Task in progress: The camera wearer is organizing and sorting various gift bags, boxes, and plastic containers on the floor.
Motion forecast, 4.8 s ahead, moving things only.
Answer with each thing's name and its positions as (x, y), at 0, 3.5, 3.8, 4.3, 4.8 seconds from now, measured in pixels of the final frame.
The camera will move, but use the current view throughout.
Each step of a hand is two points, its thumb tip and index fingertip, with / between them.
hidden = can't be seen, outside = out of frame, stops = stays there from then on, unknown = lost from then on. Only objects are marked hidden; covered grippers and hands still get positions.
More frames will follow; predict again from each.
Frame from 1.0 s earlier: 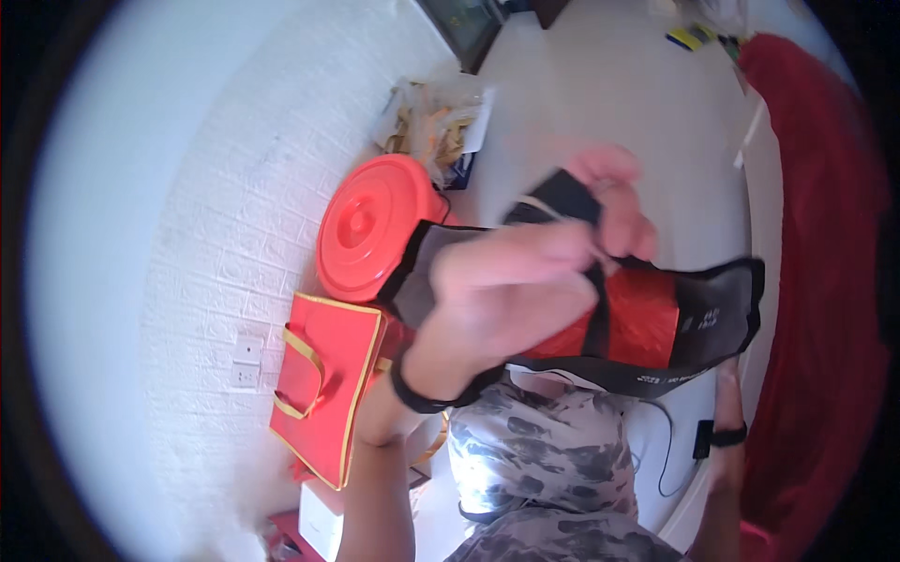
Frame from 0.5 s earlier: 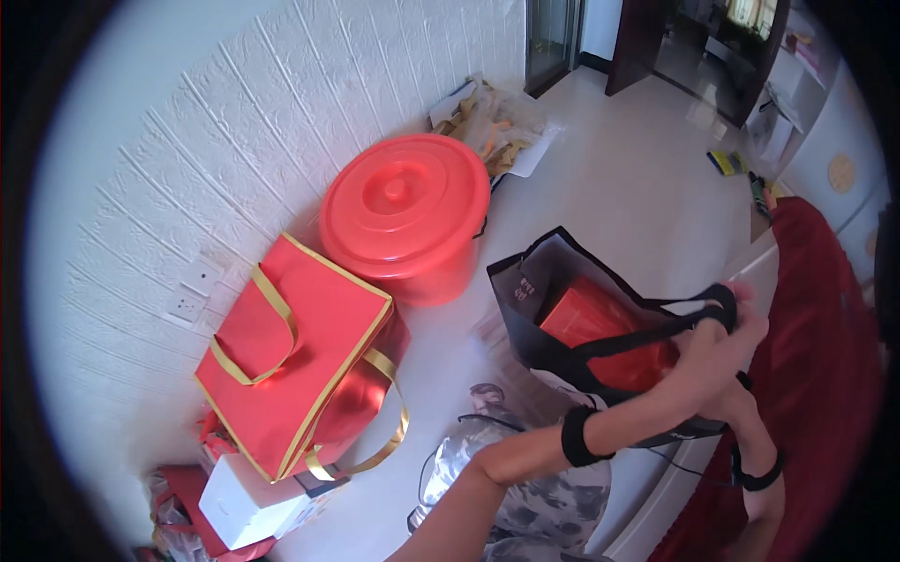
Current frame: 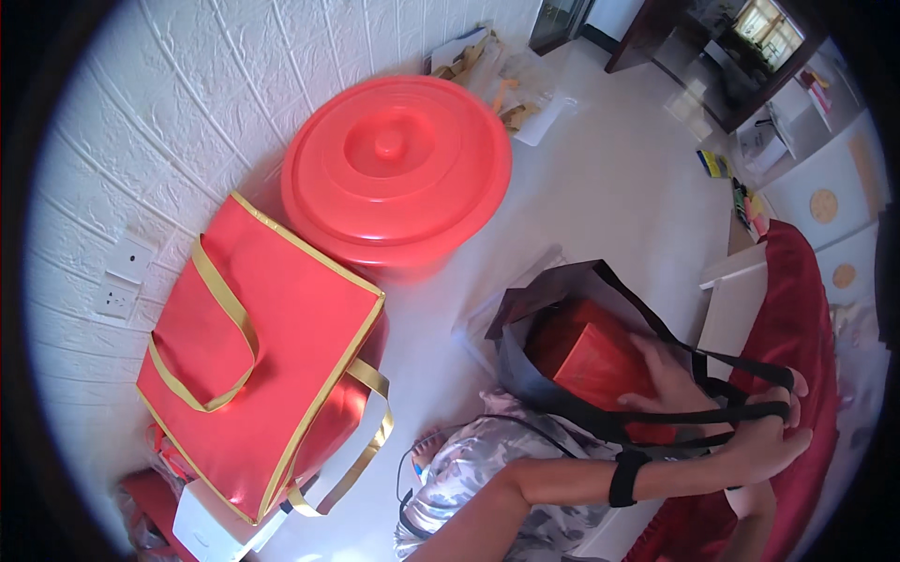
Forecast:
black tote bag with red package: (598, 358) (719, 398) (732, 410) (700, 401) (717, 395)
clear plastic bin: (499, 326) (499, 326) (499, 326) (549, 307) (571, 333)
left hand: (796, 433)/(795, 397) (769, 317)/(774, 364) (804, 274)/(778, 288) (880, 295)/(820, 276) (860, 298)/(791, 294)
right hand: (622, 401)/(636, 339) (736, 439)/(739, 430) (597, 441)/(608, 435) (546, 416)/(561, 406) (570, 415)/(576, 409)

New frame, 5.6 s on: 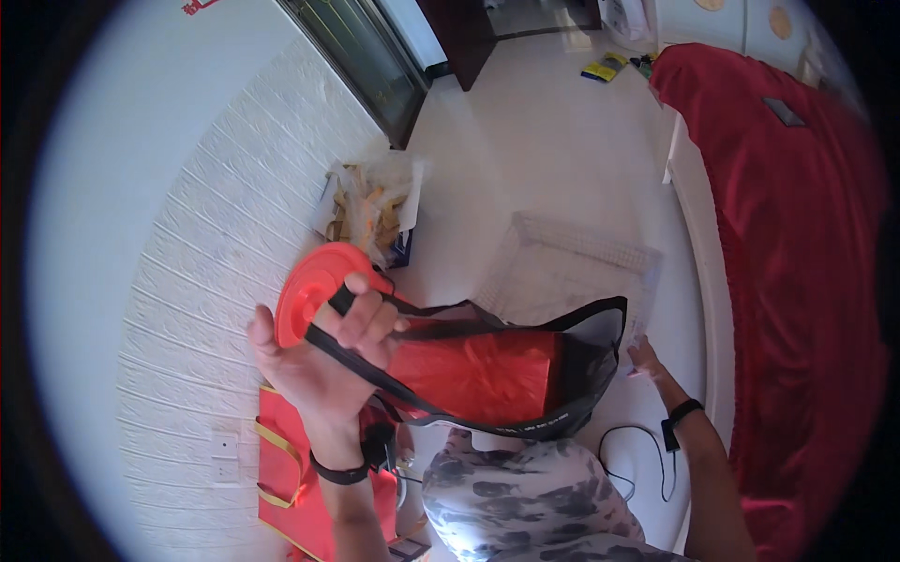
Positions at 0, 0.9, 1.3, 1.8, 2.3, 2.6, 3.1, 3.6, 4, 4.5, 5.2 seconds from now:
black tote bag with red package: (485, 372) (570, 283) (578, 278) (463, 291) (429, 299) (380, 280) (415, 253) (429, 245) stops
clear plastic bin: (570, 281) (553, 346) (543, 346) (538, 356) (516, 350) (487, 323) (430, 310) (454, 313) (459, 307) stops
red bucket lid: (321, 288) (321, 288) (321, 288) (321, 288) (321, 288) (321, 288) (321, 288) (321, 288) (321, 288) (312, 325) (280, 267)
left hand: (252, 308)/(360, 277) (416, 139)/(494, 146) (454, 183)/(500, 191) (534, 216)/(550, 220) (535, 246)/(536, 251) (500, 271)/(498, 272) (461, 334)/(455, 310) (365, 452)/(361, 430) (346, 544)/(335, 528) outside (386, 545)/(370, 524)
right hand: (628, 347)/(640, 336) (615, 332)/(617, 324) (606, 337)/(612, 330) (624, 365)/(630, 356) (613, 361)/(619, 358) (557, 339)/(563, 337) (515, 319)/(508, 316) (504, 299)/(508, 289) (471, 295)/(475, 298) (389, 287)/(411, 281) (352, 194)/(349, 192)

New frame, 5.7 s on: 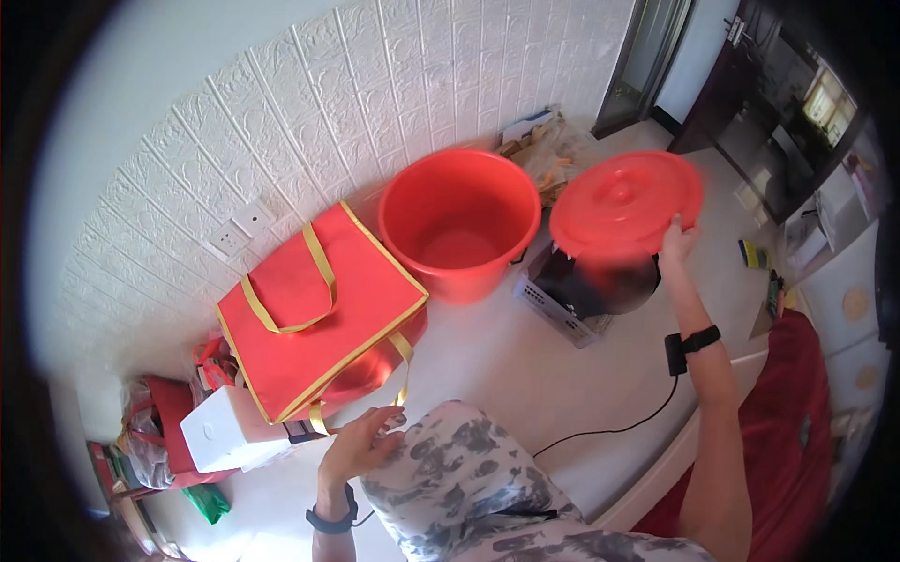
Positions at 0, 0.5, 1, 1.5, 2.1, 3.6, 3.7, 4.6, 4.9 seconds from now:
red bucket lid: (627, 201) (551, 244) (549, 254) (526, 271) (526, 271) hidden hidden hidden hidden
white foam box lid: (215, 429) (215, 429) (215, 429) (215, 429) (215, 429) (228, 497) (235, 503) (326, 499) (299, 497)
left hand: (403, 436)/(399, 410) (386, 448)/(388, 424) (348, 482)/(339, 460) outside/(273, 559) (253, 504)/(239, 499) (200, 515)/(202, 484) (202, 518)/(207, 488) (305, 517)/(299, 506) (240, 488)/(225, 479)
right hand: (678, 213)/(691, 215) (586, 216)/(603, 210) (565, 219)/(580, 222) (512, 225)/(511, 208) (258, 439)/(242, 424) (251, 486)/(235, 480) (259, 494)/(244, 491) (274, 447)/(246, 433) (276, 445)/(253, 433)

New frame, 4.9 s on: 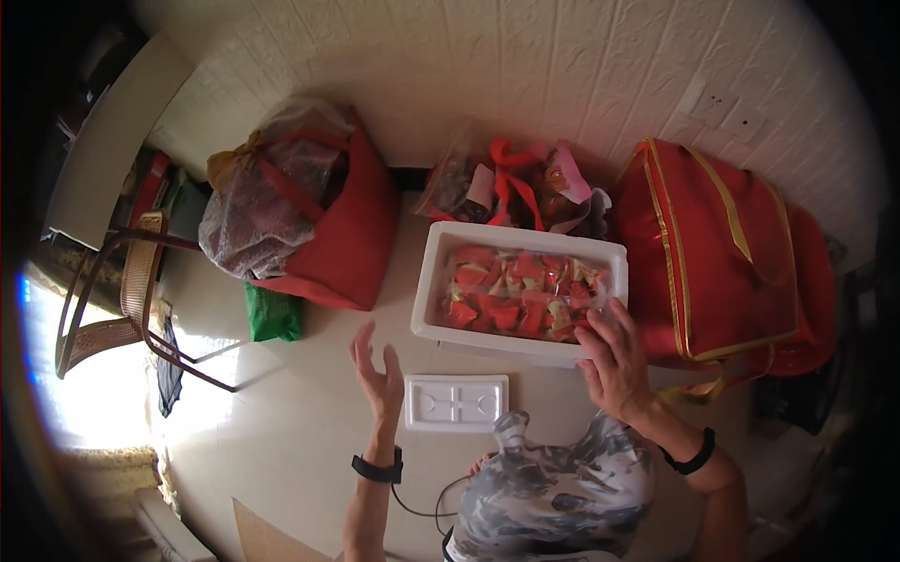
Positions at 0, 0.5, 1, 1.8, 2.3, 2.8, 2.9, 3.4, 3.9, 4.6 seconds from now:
white foam box of red sweets: (520, 294) (519, 293) (518, 308) (519, 314) (525, 291) (525, 287) (526, 286) (515, 298) (401, 359) (374, 426)
left hand: (391, 352)/(375, 328) (489, 305)/(492, 272) (473, 310)/(487, 302) (474, 322)/(484, 313) (458, 291)/(458, 274) (405, 286)/(436, 274) (408, 284)/(441, 272) (390, 310)/(429, 282) (322, 416)/(340, 399) (338, 480)/(344, 467)
right hand: (586, 361)/(583, 332) (582, 364)/(579, 337) (580, 374)/(576, 354) (582, 382)/(576, 362) (588, 362)/(590, 334) (637, 306)/(602, 296) (631, 301)/(597, 287) (631, 318)/(600, 285) (475, 341)/(464, 305) (497, 391)/(491, 366)

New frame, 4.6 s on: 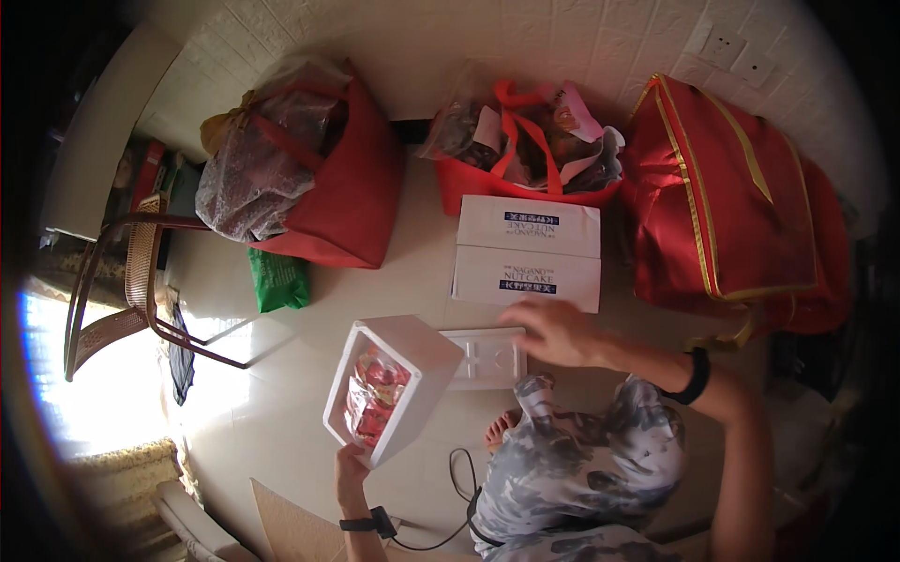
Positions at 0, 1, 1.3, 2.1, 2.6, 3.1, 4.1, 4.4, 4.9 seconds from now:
white foam box of red sweets: (390, 389) (353, 376) stops
white and blue nutcake carton: (527, 253) (522, 254) (519, 260) (524, 280) (552, 332) (542, 332) (502, 331) (502, 334) (520, 309)
left hand: (354, 449)/(361, 435) (344, 416)/(306, 420) (437, 312)/(407, 292) (471, 349)/(457, 302) (490, 356)/(448, 303) (478, 345)/(440, 325) (463, 357)/(411, 311) (466, 368)/(419, 322) (479, 370)/(465, 325)
right hand: (518, 342)/(510, 315) (585, 271)/(590, 254) (587, 281)/(585, 264) (594, 335)/(591, 291) unknown

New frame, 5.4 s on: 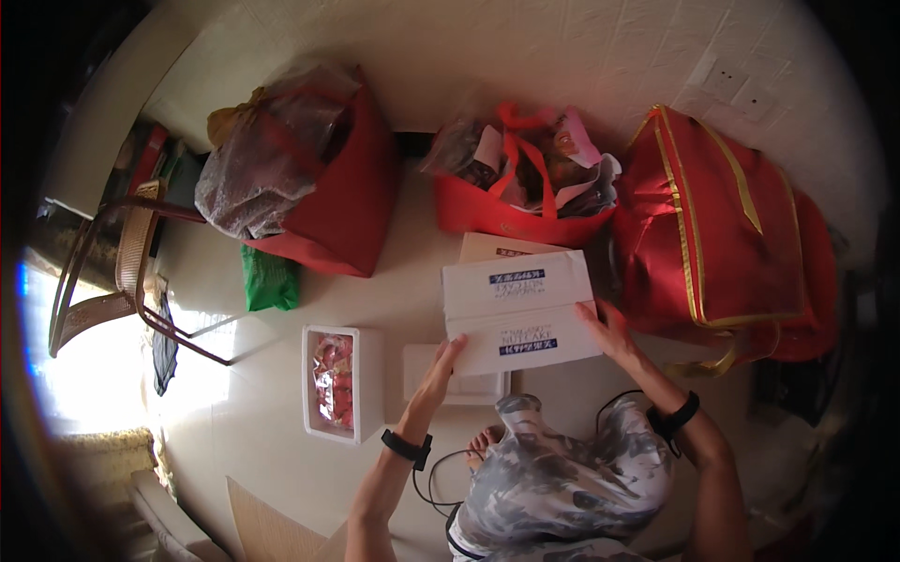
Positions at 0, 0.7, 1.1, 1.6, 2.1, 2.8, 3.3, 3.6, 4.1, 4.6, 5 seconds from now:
white and blue nutcake carton: (520, 312) (536, 288) (536, 289) (528, 292) (533, 286) (544, 291) (547, 311) (542, 314) (452, 360) (441, 385) (474, 366)
left hand: (461, 340)/(468, 331) (455, 336)/(432, 319) (400, 402)/(353, 384) (460, 367)/(418, 347) (518, 347)/(472, 329) (541, 373)/(454, 333) (561, 385)/(486, 337) (554, 383)/(477, 333) (400, 415)/(374, 380) (385, 441)/(364, 406) (400, 406)/(389, 362)
right hand: (579, 310)/(579, 297) (598, 292)/(596, 278) (600, 290)/(598, 277) (596, 293)/(590, 281) (623, 296)/(610, 291) (590, 303)/(587, 296) (574, 325)/(589, 268) (606, 321)/(615, 274) (584, 329)/(593, 293) (556, 327)/(572, 292) (566, 322)/(578, 300)

